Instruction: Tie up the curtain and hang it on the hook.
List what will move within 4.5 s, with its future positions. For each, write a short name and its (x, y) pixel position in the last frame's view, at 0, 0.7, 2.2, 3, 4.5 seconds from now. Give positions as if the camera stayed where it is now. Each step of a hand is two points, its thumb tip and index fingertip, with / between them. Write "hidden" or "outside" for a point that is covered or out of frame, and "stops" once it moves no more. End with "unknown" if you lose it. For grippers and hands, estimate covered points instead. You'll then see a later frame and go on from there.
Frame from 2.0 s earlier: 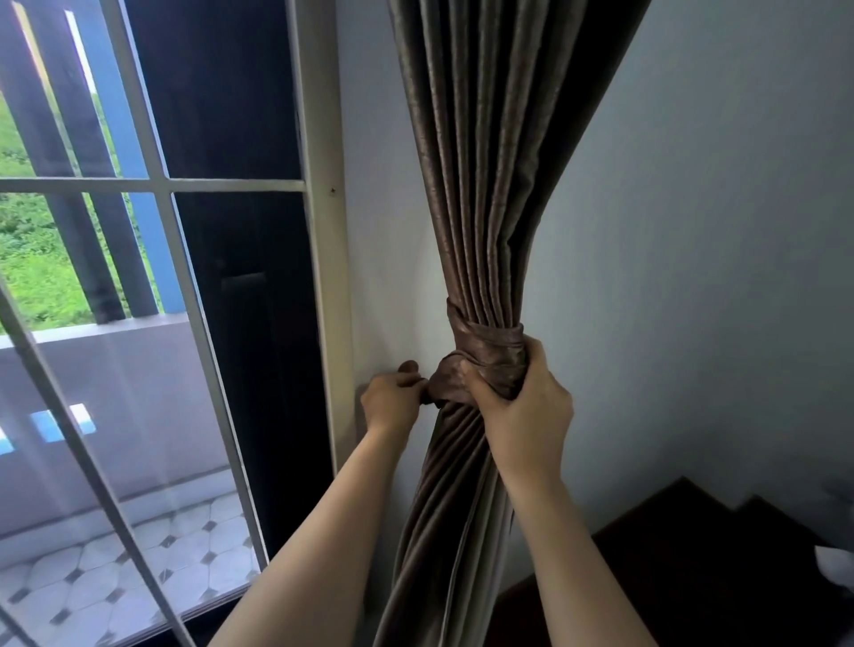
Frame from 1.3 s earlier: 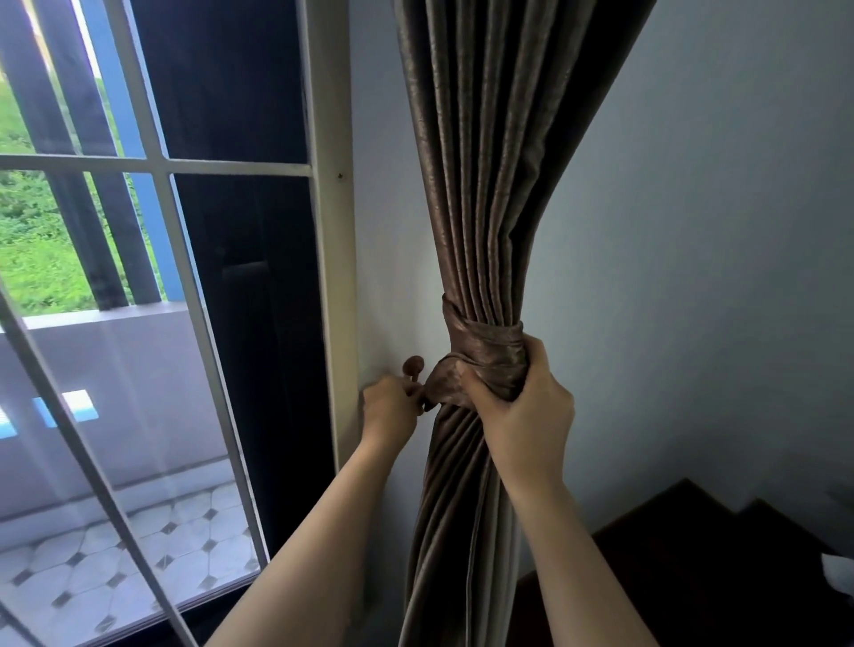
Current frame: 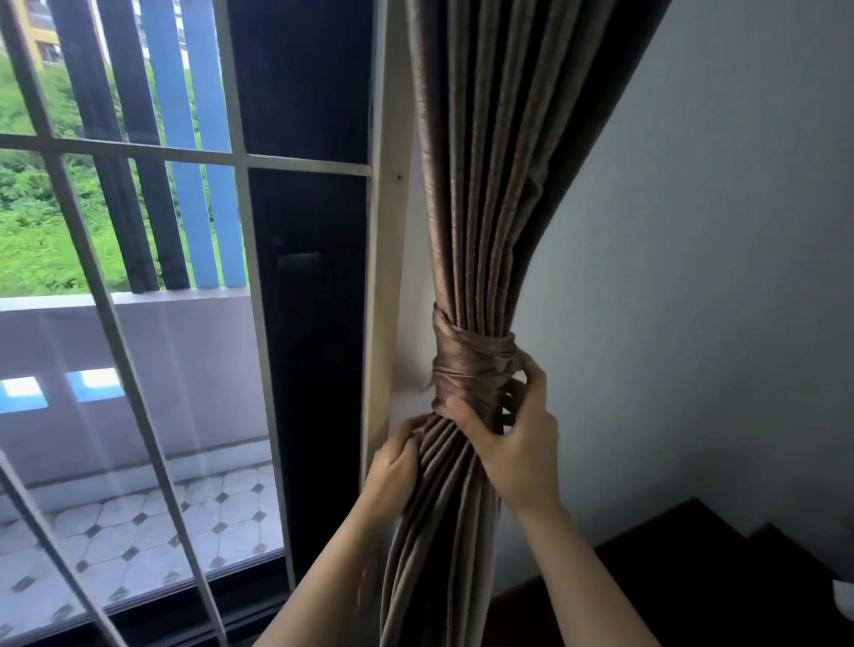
brown pleated curtain: (475, 267) (442, 254) (417, 242) (445, 186) (443, 205)
brown fabric tieback: (472, 363) (445, 374) stops
left hand: (421, 433)/(435, 420) (399, 494)/(395, 486) (399, 455)/(390, 452) (486, 337)/(401, 248) outside
right hand: (448, 404)/(505, 351) (446, 466)/(454, 445) (418, 449)/(425, 450) (531, 18)/(527, 37) outside

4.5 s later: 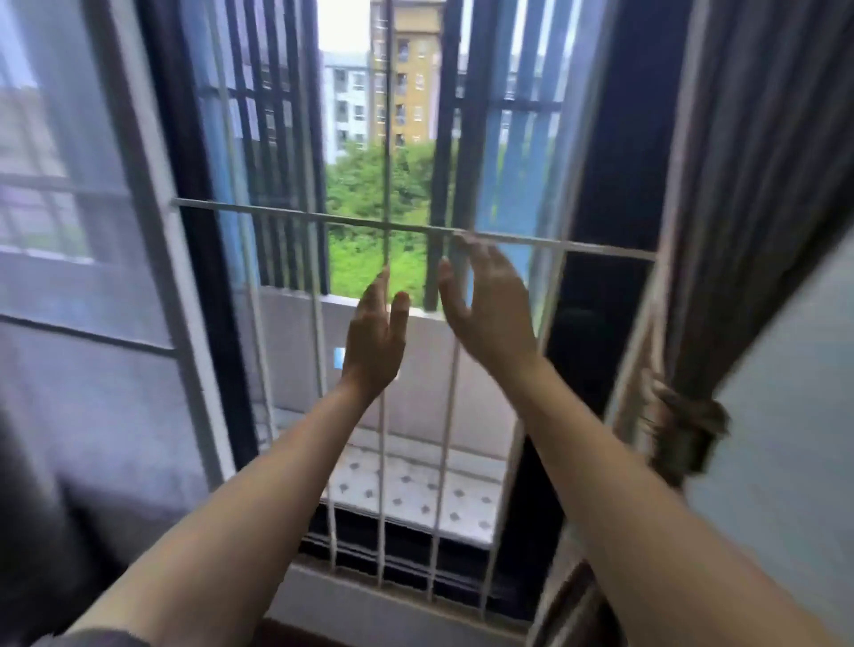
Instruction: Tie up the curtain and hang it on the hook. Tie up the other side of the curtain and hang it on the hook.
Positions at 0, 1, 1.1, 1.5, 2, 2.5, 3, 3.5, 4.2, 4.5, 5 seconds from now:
left hand: (385, 295)/(371, 274) outside outside outside outside outside outside outside outside outside outside
right hand: (431, 265)/(438, 243) outside outside outside outside outside outside outside outside outside outside

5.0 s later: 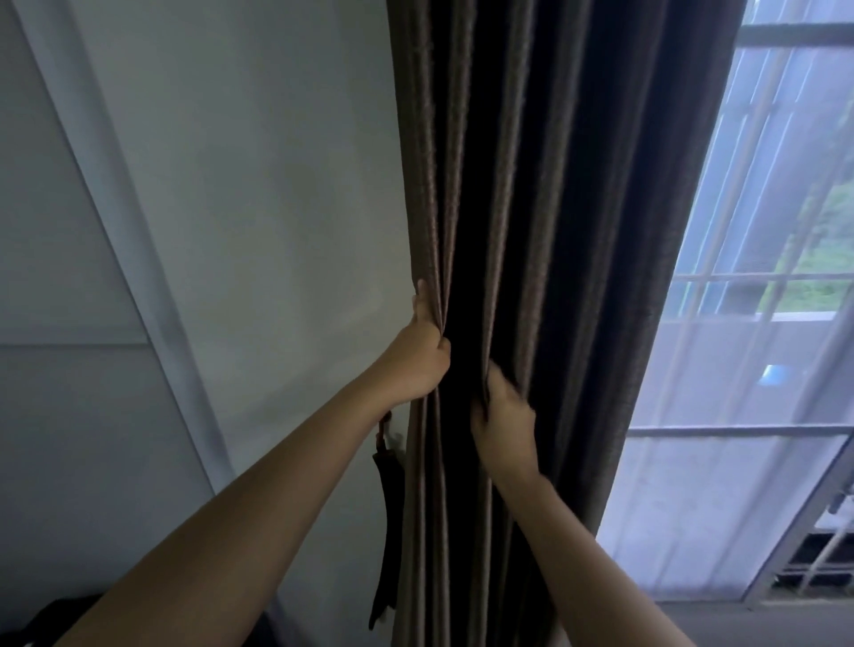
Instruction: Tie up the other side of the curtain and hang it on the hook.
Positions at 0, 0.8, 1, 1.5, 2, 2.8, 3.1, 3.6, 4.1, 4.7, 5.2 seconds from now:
brown pleated curtain: (527, 320) (538, 320) (530, 309) (531, 325) (538, 328) (524, 325) (528, 326) (533, 332) (534, 328) (532, 328) (502, 300)
left hand: (443, 334)/(429, 279) (475, 334)/(455, 295) (460, 335)/(445, 289) (460, 339)/(461, 294) (479, 345)/(489, 340) (460, 346)/(474, 329) (465, 344)/(456, 294) (488, 344)/(488, 301) (529, 359)/(500, 359) (478, 358)/(492, 354) (497, 352)/(481, 329)
right hand: (474, 407)/(475, 361) (439, 463)/(444, 416) (503, 336)/(545, 291) (472, 461)/(459, 434) (464, 484)/(455, 435) (541, 316)/(588, 257) (490, 448)/(476, 420) (475, 480)/(465, 439) (460, 488)/(452, 472) (590, 340)/(655, 291) (513, 472)/(481, 423)

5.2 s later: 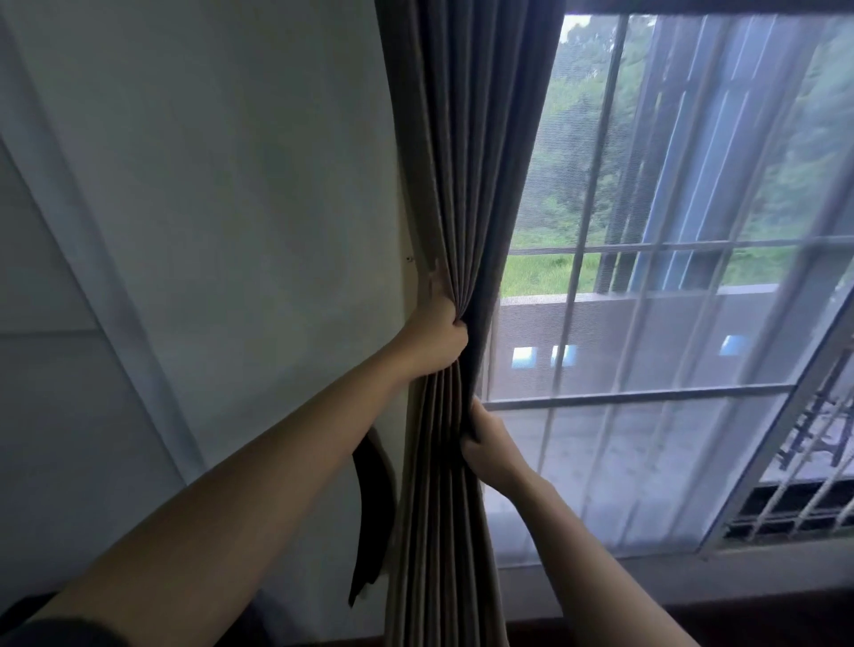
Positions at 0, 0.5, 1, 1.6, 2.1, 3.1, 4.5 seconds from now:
brown pleated curtain: (464, 273) (468, 263) (458, 267) (442, 273) (452, 271) (468, 273) (444, 294)
left hand: (454, 322)/(440, 301) (493, 324)/(449, 273) (442, 336)/(450, 330) (417, 343)/(438, 321) (427, 333)/(438, 319) (457, 318)/(438, 265) (435, 297)/(415, 281)
right hand: (475, 439)/(444, 394) (419, 449)/(402, 391) (438, 349)/(470, 332) (431, 355)/(435, 333) (443, 357)/(447, 339) (403, 406)/(433, 378) (416, 366)/(425, 368)

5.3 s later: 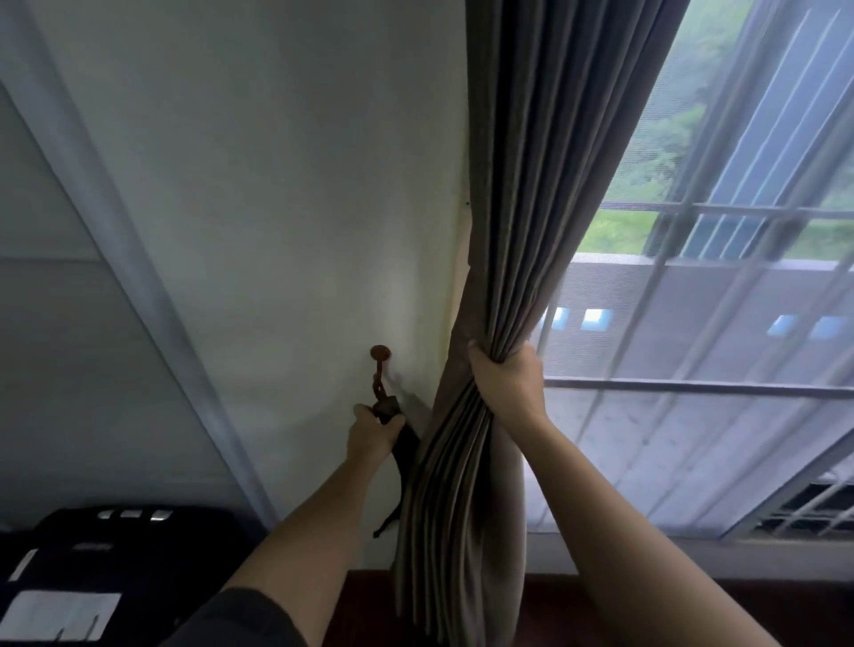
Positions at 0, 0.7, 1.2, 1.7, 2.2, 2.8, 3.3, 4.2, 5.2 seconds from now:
brown pleated curtain: (507, 280) (513, 281) (514, 277) (504, 288) (509, 284) (515, 288) (512, 285) (488, 306) (484, 305)
brown fabric tieback: (403, 451) (330, 456) (445, 492) (471, 457) (515, 445) (521, 442) (510, 435) (497, 434) (482, 427)
left hand: (402, 416)/(379, 416) (318, 474)/(314, 465) (435, 474)/(439, 485) (515, 478)/(513, 481) (555, 468)/(544, 462) (524, 441)/(493, 426) (532, 418)/(452, 402) (478, 414)/(454, 411) (472, 414)/(449, 409)
right hand: (477, 343)/(478, 349) (479, 346)/(483, 345) (472, 346)/(478, 338) (468, 340)/(478, 333) (467, 340)/(482, 336) (478, 347)/(488, 339) (475, 352)/(488, 344) (540, 489)/(512, 430) (492, 443)/(487, 408)

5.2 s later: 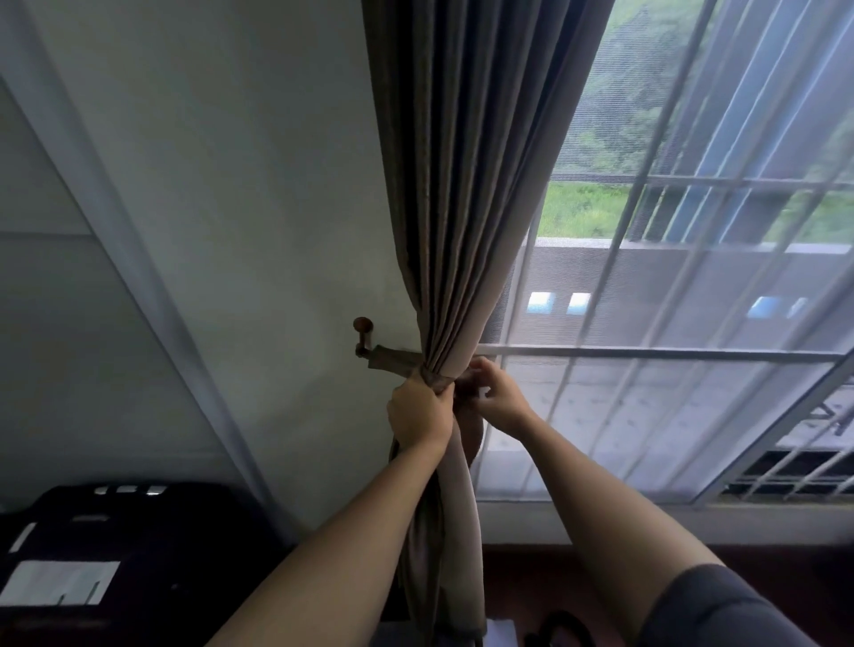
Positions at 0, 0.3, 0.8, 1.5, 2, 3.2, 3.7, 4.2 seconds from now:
brown pleated curtain: (456, 273) (456, 275) (455, 270) (454, 270) (448, 263) (487, 277) (478, 278) (468, 279)
brown fabric tieback: (454, 386) (464, 378) (442, 377) (441, 384) (441, 380) (432, 392) (434, 395) (428, 388)
left hand: (446, 376)/(425, 373) (445, 374)/(426, 375) (448, 369)/(426, 369) (477, 370)/(449, 342) (446, 366)/(440, 358) (432, 408)/(445, 406) (427, 414)/(427, 399) (394, 387)/(396, 386)
right hand: (467, 405)/(462, 373) (489, 384)/(464, 373) (466, 380)/(458, 353) (400, 390)/(419, 372) (414, 376)/(434, 364) (440, 399)/(450, 384) unknown

